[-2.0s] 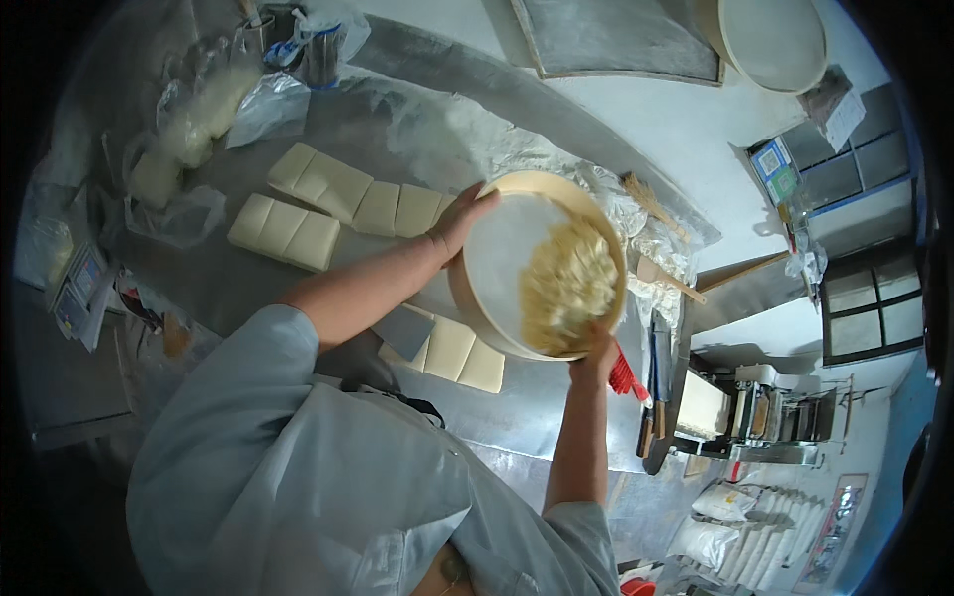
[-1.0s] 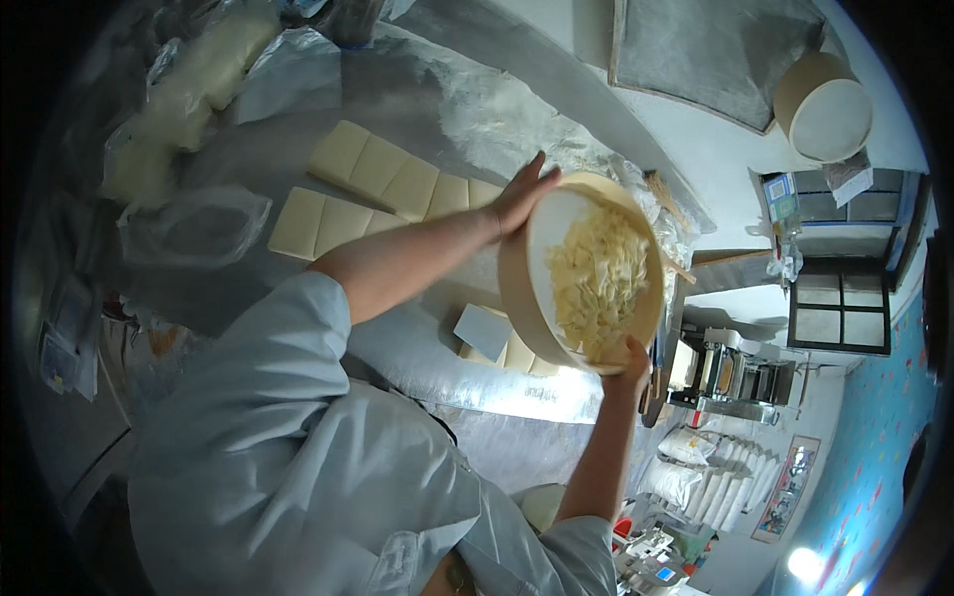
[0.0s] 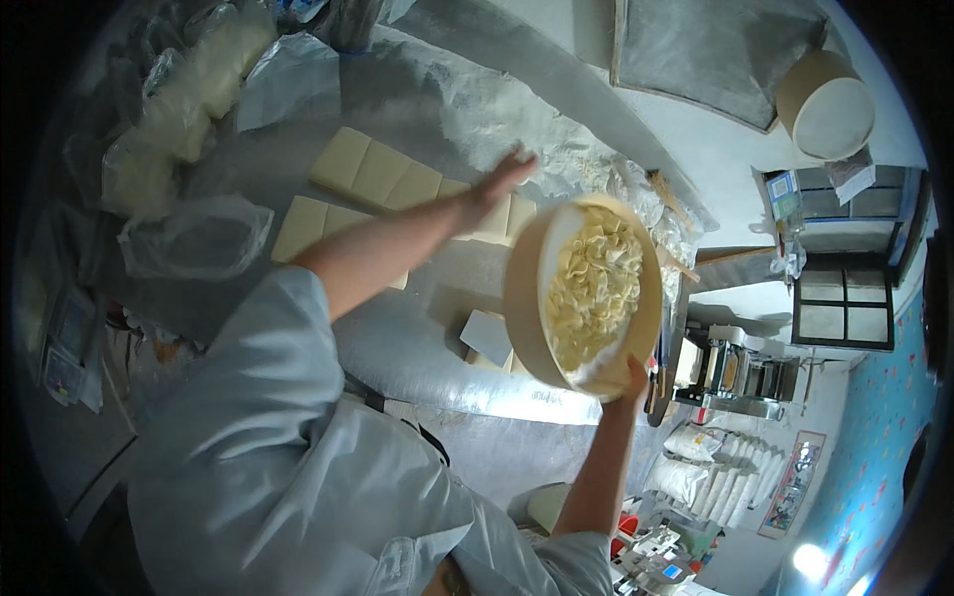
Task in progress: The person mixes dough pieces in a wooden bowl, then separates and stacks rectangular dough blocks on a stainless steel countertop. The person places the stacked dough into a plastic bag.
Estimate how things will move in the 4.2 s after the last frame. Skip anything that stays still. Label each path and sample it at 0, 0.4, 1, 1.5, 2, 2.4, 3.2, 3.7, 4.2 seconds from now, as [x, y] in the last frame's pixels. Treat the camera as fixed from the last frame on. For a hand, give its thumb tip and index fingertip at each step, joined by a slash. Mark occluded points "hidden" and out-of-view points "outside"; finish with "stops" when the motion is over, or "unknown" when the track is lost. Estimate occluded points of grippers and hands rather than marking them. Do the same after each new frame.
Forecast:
round wooden sieve: [584, 295] [620, 326] [580, 335] [503, 425] [393, 489] [340, 467] [520, 497] [623, 351] [643, 279]
pile of dough scraps: [593, 289] [625, 303] [583, 316] [525, 424] [398, 487] [342, 444] [353, 390] hidden hidden
round basin of dough trimmings: hidden hidden hidden hidden [363, 350] [352, 393] [352, 393] hidden hidden
left hand: [532, 158]/[516, 149] [483, 120]/[496, 133] [468, 161]/[466, 149] [381, 396]/[374, 400] [329, 338]/[333, 344] [293, 396]/[308, 407] [409, 427]/[405, 427] [455, 321]/[441, 312] [432, 319]/[425, 321]
right hand: [636, 356]/[624, 344] [643, 378]/[629, 361] [615, 387]/[603, 377] [553, 491]/[549, 475] [464, 516]/[451, 509] [415, 450]/[399, 463] [572, 513]/[559, 505] [634, 408]/[631, 402] [657, 315]/[664, 319]

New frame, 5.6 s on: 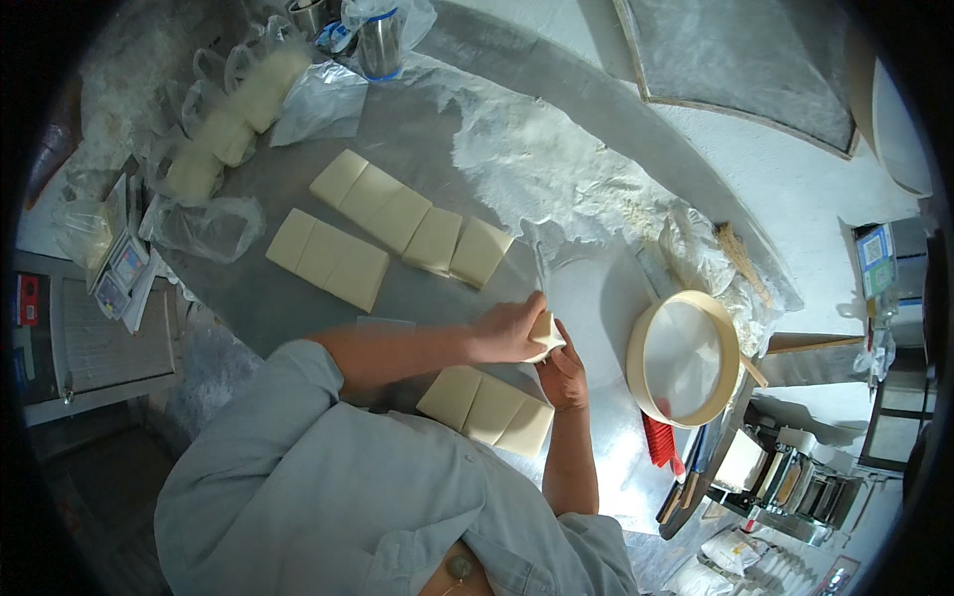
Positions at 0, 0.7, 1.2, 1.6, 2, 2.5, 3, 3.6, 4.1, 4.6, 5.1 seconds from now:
stack of square dough wrappers: [544, 335] [548, 270] [571, 273] [593, 268] [555, 287] [565, 276] [570, 277] [572, 287] [507, 295] [256, 262] [222, 246]
left hand: [543, 345]/[537, 310] [526, 221]/[559, 237] [547, 228]/[575, 240] [562, 233]/[568, 234] [554, 231]/[580, 262] [557, 251]/[554, 261] [535, 236]/[569, 253] [533, 254]/[551, 269] [487, 306]/[490, 251] [246, 249]/[283, 242] [225, 204]/[240, 214]
right hand: [560, 342]/[550, 325] [549, 252]/[554, 236] [584, 236]/[574, 234] [601, 238]/[578, 240] [616, 238]/[615, 227] [587, 253]/[581, 253] [561, 261]/[560, 252] [602, 262]/[588, 259] [520, 264]/[507, 239] [276, 206]/[296, 215] [224, 230]/[233, 231]

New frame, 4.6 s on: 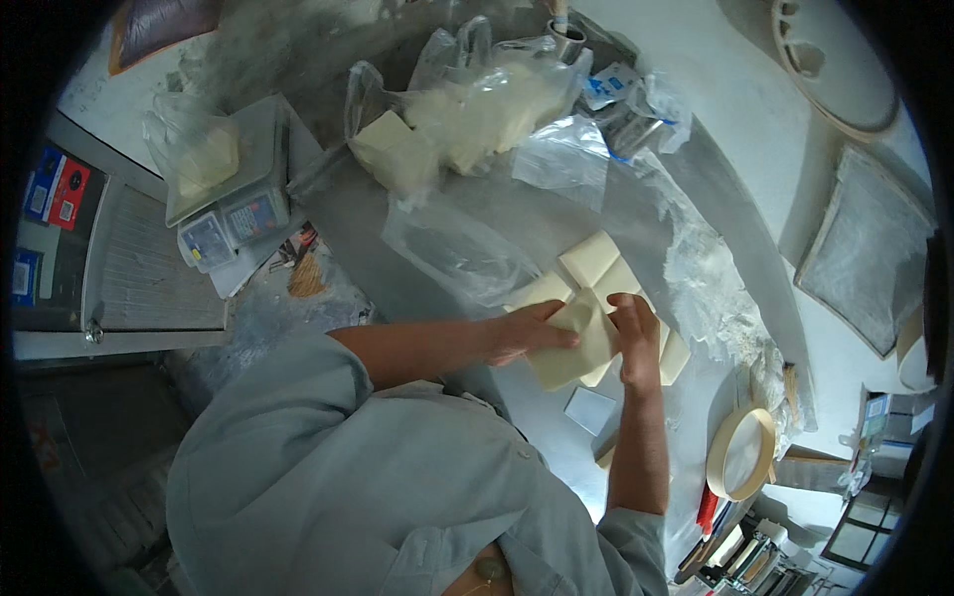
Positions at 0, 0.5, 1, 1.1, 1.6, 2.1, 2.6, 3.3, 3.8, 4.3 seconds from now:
stack of square dough wrappers: [575, 341] [473, 279] [468, 247] [471, 250] [462, 254] stops
stack of square dough wrappers: [672, 359] [672, 359] [672, 359] [672, 359] [672, 359] [648, 358] [659, 403] [702, 379] [695, 382] [709, 398]
clear plastic bag: [455, 253] [441, 238] [438, 252] [436, 251] [453, 256] [442, 253] stops
left hand: [578, 329]/[583, 321] [454, 218]/[456, 232] [417, 226]/[421, 234] [420, 215]/[430, 232] [440, 239]/[438, 238] [638, 384]/[630, 385] [661, 404]/[651, 382] [686, 339]/[691, 359] [690, 351]/[689, 363] [723, 345]/[722, 377]
right hand: [625, 304]/[610, 306] [487, 265]/[477, 262] [465, 239]/[484, 236] [469, 243]/[489, 238] [477, 270]/[490, 262] [657, 347]/[660, 345] [661, 401]/[656, 394] [721, 355]/[711, 358] [686, 365]/[689, 361] [712, 371]/[721, 357]

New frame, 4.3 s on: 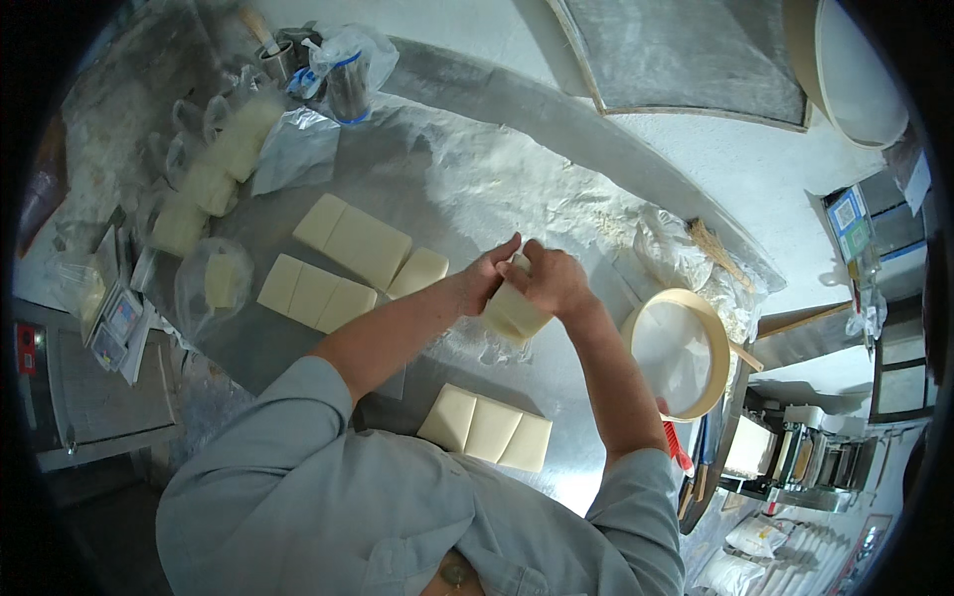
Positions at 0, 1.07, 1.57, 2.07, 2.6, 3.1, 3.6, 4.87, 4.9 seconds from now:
stack of square dough wrappers: [516, 307] [531, 298] [544, 298] [533, 306] [347, 368] [179, 294] [188, 337] [197, 279] [197, 279]
stack of square dough wrappers: [420, 271] [420, 271] [420, 271] [420, 271] hidden hidden hidden [461, 287] [452, 289]
clear plastic bag: [212, 286] [212, 286] [212, 286] [212, 286] [212, 286] [202, 285] [192, 288] [214, 278] [214, 278]
left hand: [515, 234]/[545, 274] [492, 261]/[530, 274] [506, 271]/[532, 281] [505, 284]/[520, 285] [326, 316]/[368, 332] [195, 297]/[207, 292] [194, 323]/[220, 315] [386, 308]/[392, 315] [405, 305]/[407, 314]
right hand: [511, 271]/[530, 250] [518, 279]/[523, 284] [545, 271]/[540, 265] [572, 292]/[552, 278] [336, 315]/[370, 308] [186, 285]/[206, 273] [184, 298]/[203, 310] [446, 259]/[462, 249] [440, 263]/[456, 252]

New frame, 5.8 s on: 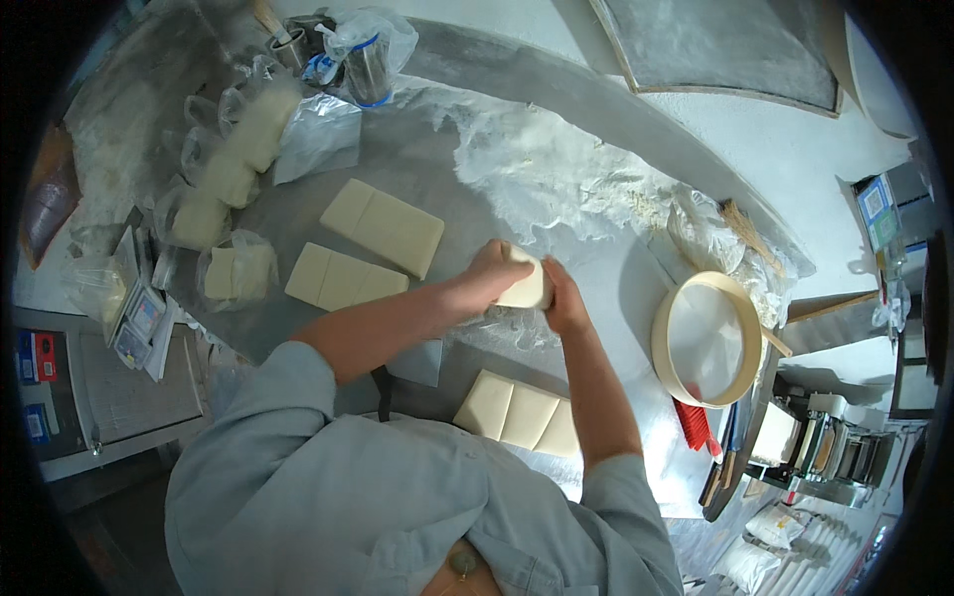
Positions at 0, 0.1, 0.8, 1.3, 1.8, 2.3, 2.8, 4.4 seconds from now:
stack of square dough wrappers: [523, 282] [526, 274] [549, 272] [551, 263] [532, 293] [533, 267] [531, 280] [570, 291]
left hand: [533, 262]/[519, 251] [517, 227]/[526, 249] [516, 235]/[549, 246] [523, 234]/[541, 240] [525, 209]/[552, 252] [525, 260]/[527, 243] [524, 258]/[518, 251] [499, 248]/[523, 266]
right hand: [551, 261]/[532, 261] [547, 235]/[543, 249] [538, 262]/[543, 253] [570, 231]/[554, 232] [528, 234]/[543, 240] [574, 281]/[538, 257] [579, 269]/[535, 255] [577, 252]/[561, 265]

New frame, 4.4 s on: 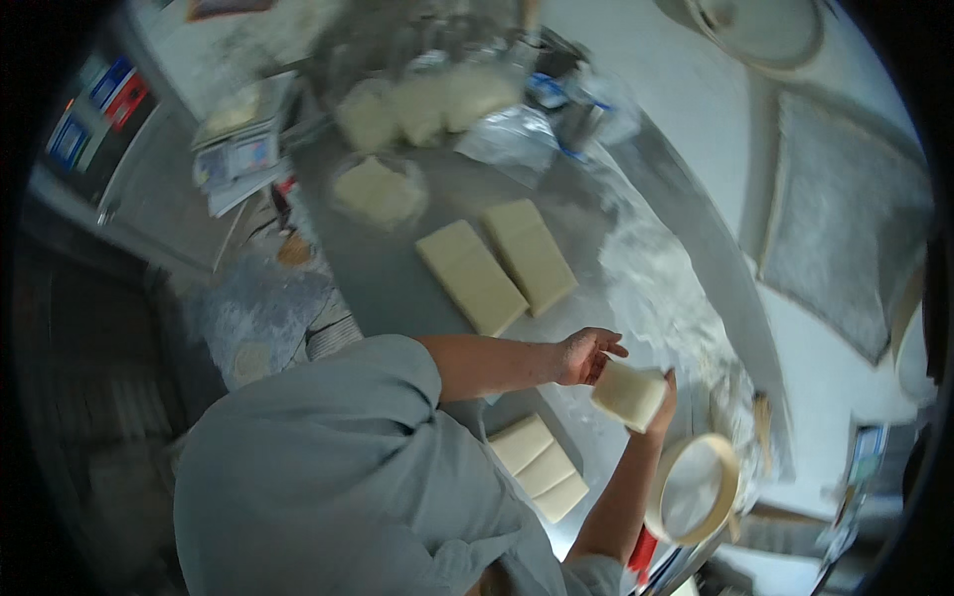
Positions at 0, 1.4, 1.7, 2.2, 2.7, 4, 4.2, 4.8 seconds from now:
stack of square dough wrappers: [629, 393] [345, 162] [336, 156] [295, 117] [296, 119] [327, 144] stops
left hand: [613, 330]/[618, 355] [386, 209]/[387, 207] [386, 210]/[385, 206] [379, 189]/[393, 168] [344, 162]/[355, 167] [332, 163]/[328, 157] [345, 162]/[346, 159] [351, 145]/[352, 142]
right hand: [662, 368]/[645, 371] [408, 195]/[417, 186] [404, 194]/[412, 181] [378, 173]/[371, 157] [375, 162]/[380, 163] [361, 202]/[364, 198] [362, 200]/[366, 198] [390, 184]/[408, 168]

